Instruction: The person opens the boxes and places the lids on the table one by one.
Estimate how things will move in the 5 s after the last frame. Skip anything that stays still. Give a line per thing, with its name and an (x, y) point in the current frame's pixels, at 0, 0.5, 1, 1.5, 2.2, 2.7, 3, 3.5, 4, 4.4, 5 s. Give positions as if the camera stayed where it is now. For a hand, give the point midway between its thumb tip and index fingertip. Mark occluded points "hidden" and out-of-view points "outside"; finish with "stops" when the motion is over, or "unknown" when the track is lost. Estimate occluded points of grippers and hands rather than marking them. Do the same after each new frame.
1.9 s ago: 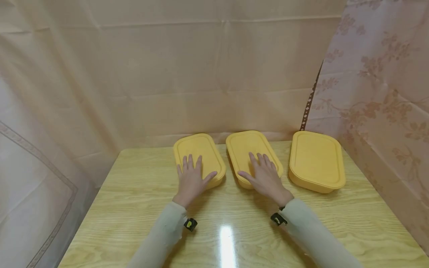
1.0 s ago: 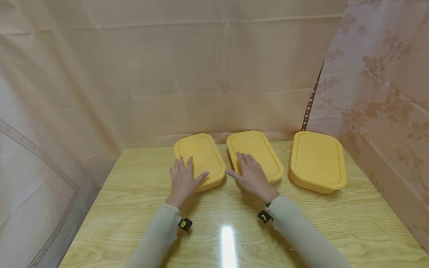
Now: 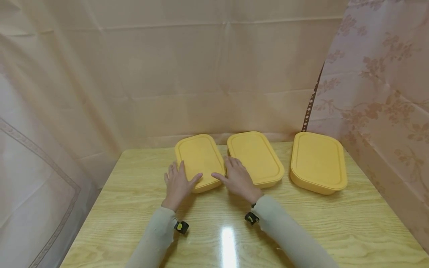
left hand: (193, 167) (190, 169) (189, 171) (187, 171) (187, 172) (188, 173) (187, 173) (187, 173) (186, 173) (184, 172) (178, 170)
right hand: (219, 164) (215, 165) (215, 167) (218, 167) (219, 166) (219, 165) (217, 166) (219, 168) (218, 171) (215, 174) (208, 174)

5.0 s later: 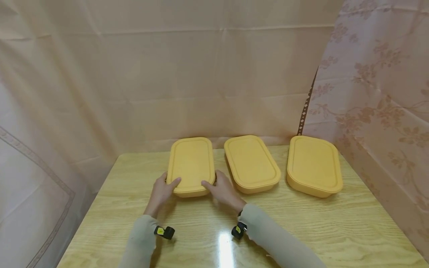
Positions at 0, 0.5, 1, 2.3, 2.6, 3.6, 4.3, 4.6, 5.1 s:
yellow plastic box: (192, 171) (185, 171) (180, 171) stops
yellow plastic lid: (191, 164) (184, 163) (179, 163) stops
left hand: (176, 174) (169, 173) (165, 173) (163, 174) (163, 174) (160, 174) (165, 173) (170, 174) (178, 178)
right hand: (205, 177) (198, 176) (193, 177) (191, 177) (191, 178) (192, 177) (193, 176) (193, 179) (193, 180)

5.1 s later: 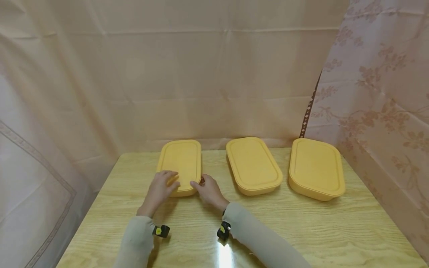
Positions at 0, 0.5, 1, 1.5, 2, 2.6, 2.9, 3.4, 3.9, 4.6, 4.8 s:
left hand: (179, 178) (184, 187) (184, 188) (184, 190) (185, 190) (186, 190) (187, 189) (187, 189) (187, 188) (187, 185) (186, 184)

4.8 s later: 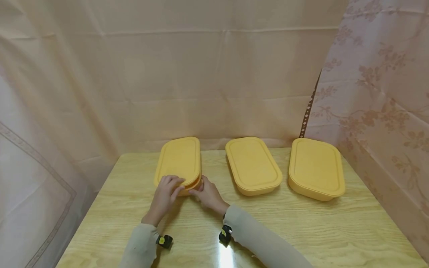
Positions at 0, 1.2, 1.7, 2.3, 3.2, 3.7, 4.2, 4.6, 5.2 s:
yellow plastic lid: (178, 162) (177, 159) (176, 158) (174, 155) (170, 151) (167, 149) (164, 149) (160, 150) (152, 155)
left hand: (185, 184) (182, 180) (181, 179) (176, 175) (168, 171) (163, 169) (160, 168) (154, 167) (146, 167)

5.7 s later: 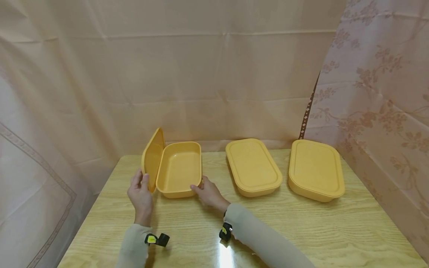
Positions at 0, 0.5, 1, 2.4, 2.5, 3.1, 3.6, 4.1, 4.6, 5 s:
yellow plastic lid: (153, 159) (152, 160) (154, 161) (147, 163) (147, 163) (145, 164) (145, 166) (143, 167) (142, 169) (140, 171)
left hand: (145, 170) (145, 171) (148, 173) (138, 176) (138, 177) (134, 180) (132, 182) (129, 185) (126, 188) (124, 191)

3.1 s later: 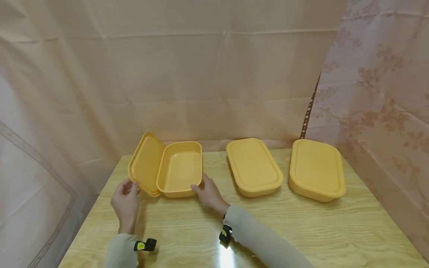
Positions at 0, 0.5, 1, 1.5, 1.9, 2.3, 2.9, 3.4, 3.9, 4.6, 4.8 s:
yellow plastic lid: (146, 164) (146, 165) (144, 166) (143, 169) (141, 170) (140, 172) (139, 175) (137, 176) stops
left hand: (135, 179) (133, 181) (130, 184) (127, 187) (125, 190) (124, 193) (120, 195) (118, 197) (116, 201) (117, 204) (116, 205)
right hand: (193, 181) (194, 181) (194, 182) (194, 180) (194, 182) (194, 181) (195, 182) (194, 181) (187, 183) stops

